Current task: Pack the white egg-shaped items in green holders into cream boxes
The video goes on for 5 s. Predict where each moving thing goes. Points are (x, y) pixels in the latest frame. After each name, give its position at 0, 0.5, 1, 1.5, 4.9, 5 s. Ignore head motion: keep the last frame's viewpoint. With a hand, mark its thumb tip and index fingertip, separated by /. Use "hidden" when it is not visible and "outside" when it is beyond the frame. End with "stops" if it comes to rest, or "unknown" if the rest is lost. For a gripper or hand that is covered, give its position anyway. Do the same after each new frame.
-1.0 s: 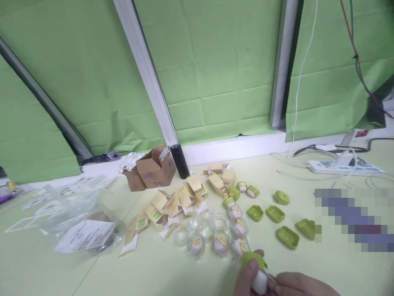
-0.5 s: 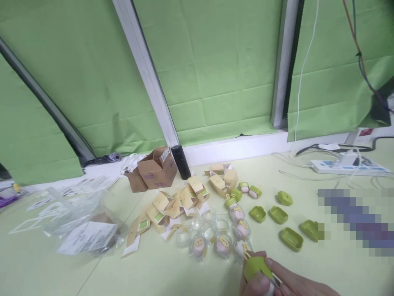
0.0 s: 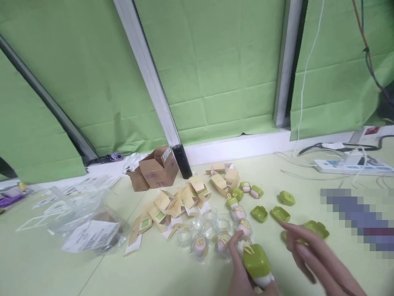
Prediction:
green plastic holder: (256, 261) (240, 200) (237, 216) (238, 223) (268, 207) (268, 207)
green plastic holder: (257, 191) (257, 191) (257, 191) (257, 191) (235, 264) (234, 258)
white egg-shaped item: (263, 280) (223, 216) hidden hidden (225, 223) (225, 223)
white egg-shaped item: (254, 194) (254, 194) (254, 194) (254, 194) (238, 281) (237, 274)
left hand: (281, 293)/(242, 234) (228, 224)/(226, 213) (241, 217)/(242, 215) (245, 222)/(240, 223) (253, 279)/(226, 238) (255, 278)/(220, 237)
right hand: (292, 251)/(275, 230) (242, 203)/(240, 198) (244, 208)/(242, 212) (243, 215)/(245, 223) (279, 266)/(261, 252) (257, 249)/(245, 230)

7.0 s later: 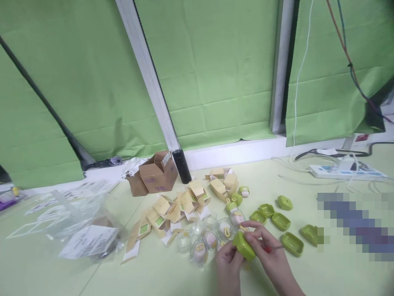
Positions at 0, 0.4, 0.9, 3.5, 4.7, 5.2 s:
green plastic holder: (244, 246) (238, 247) (262, 198) (266, 198) stops
green plastic holder: (244, 190) (244, 190) (244, 190) (247, 266) (267, 266) (269, 257)
white egg-shaped item: (245, 194) (245, 194) (245, 194) (253, 285) (213, 217) (213, 217)
small red screwdriver: (276, 247) (266, 246) hidden hidden hidden hidden
left hand: (246, 245)/(248, 243) (240, 246)/(237, 248) (214, 213)/(214, 212) (267, 285)/(227, 240) unknown
right hand: (246, 234)/(250, 247) (241, 241)/(240, 243) (258, 195)/(260, 192) (262, 272)/(252, 239) (267, 253)/(265, 255) unknown

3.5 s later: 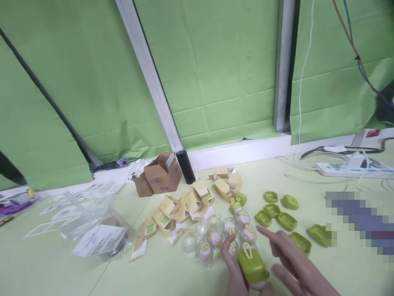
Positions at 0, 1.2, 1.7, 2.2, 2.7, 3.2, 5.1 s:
green plastic holder: (252, 265) (272, 265) (274, 256) (276, 247) (312, 214) (306, 219) (306, 219)
green plastic holder: (241, 198) (241, 198) (241, 198) (241, 198) (241, 198) (241, 198) (253, 265)
white egg-shaped item: (259, 284) (217, 217) stops
right hand: (268, 271)/(256, 238) (272, 252)/(271, 254) unknown

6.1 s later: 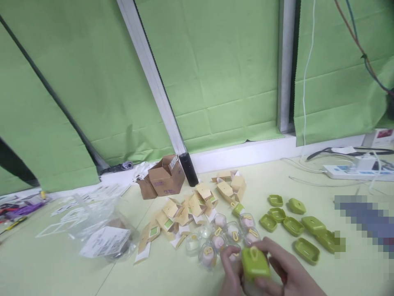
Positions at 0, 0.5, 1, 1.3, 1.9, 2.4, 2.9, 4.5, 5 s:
green plastic holder: (255, 263) (252, 226) (249, 249) (250, 252) (250, 269) (264, 236) (245, 201) (248, 198) (248, 198)
green plastic holder: (238, 210) (238, 210) (238, 210) (238, 210) (238, 210) (238, 210) (238, 210) (251, 260) (255, 268)
white egg-shaped item: (254, 286) (206, 230) stops
white egg-shaped item: hidden hidden hidden hidden hidden hidden hidden (259, 277) (249, 274)
left hand: (257, 272)/(239, 252) (217, 226)/(218, 225) (251, 250)/(248, 247) (254, 253)/(250, 254) (253, 265)/(253, 267) (238, 249)/(230, 256) (205, 234)/(209, 227) (249, 259)/(255, 250) unknown

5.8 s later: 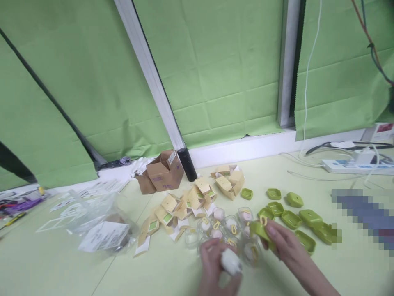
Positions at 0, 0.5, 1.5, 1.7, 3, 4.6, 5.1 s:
green plastic holder: (261, 231) (249, 228) (251, 249) (251, 252) (293, 181) stops
white egg-shaped item: (231, 262) (199, 245) (212, 230) stops
white egg-shaped item: (251, 252) (251, 252) (251, 252) (251, 252) (251, 252) (254, 256) (308, 240)
clear plastic tray: (252, 255) (252, 255) (252, 255) (252, 255) (252, 255) (253, 258) (266, 242)
small red screwdriver: hidden hidden hidden hidden (301, 175) (312, 180) (312, 180)
left hand: (234, 260)/(222, 242) (212, 237)/(210, 231) unknown
right hand: (260, 228)/(261, 243) (254, 233)/(250, 219) unknown

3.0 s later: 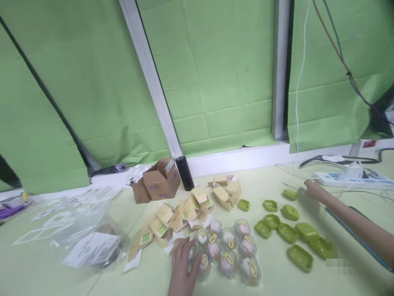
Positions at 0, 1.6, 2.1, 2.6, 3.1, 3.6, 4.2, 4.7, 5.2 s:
green plastic holder: (300, 257) hidden hidden (271, 228) (240, 218) (249, 219) (249, 216) (253, 218) (253, 222)
white egg-shaped item: (249, 269) (253, 270) (308, 251) (291, 234) (272, 213) (274, 213) (272, 218) (269, 225) (270, 226)
clear plastic tray: (250, 272) (251, 274) (265, 255) (263, 254) (261, 254) stops
small red screwdriver: (295, 187) (307, 192) stops
left hand: (195, 254)/(194, 242) (245, 286)/(245, 250) (266, 266)/(260, 236) (258, 232)/(261, 223) (237, 215)/(241, 217) (243, 218)/(247, 222) (247, 221)/(248, 219) (254, 223)/(256, 221) unknown
right hand: (296, 181)/(296, 178) (283, 252)/(271, 239) (288, 245)/(284, 242) (275, 243)/(266, 222) (268, 206)/(266, 208) (264, 208)/(265, 213) (257, 217)/(256, 219) (257, 222)/(254, 226) (260, 223)/(259, 231)

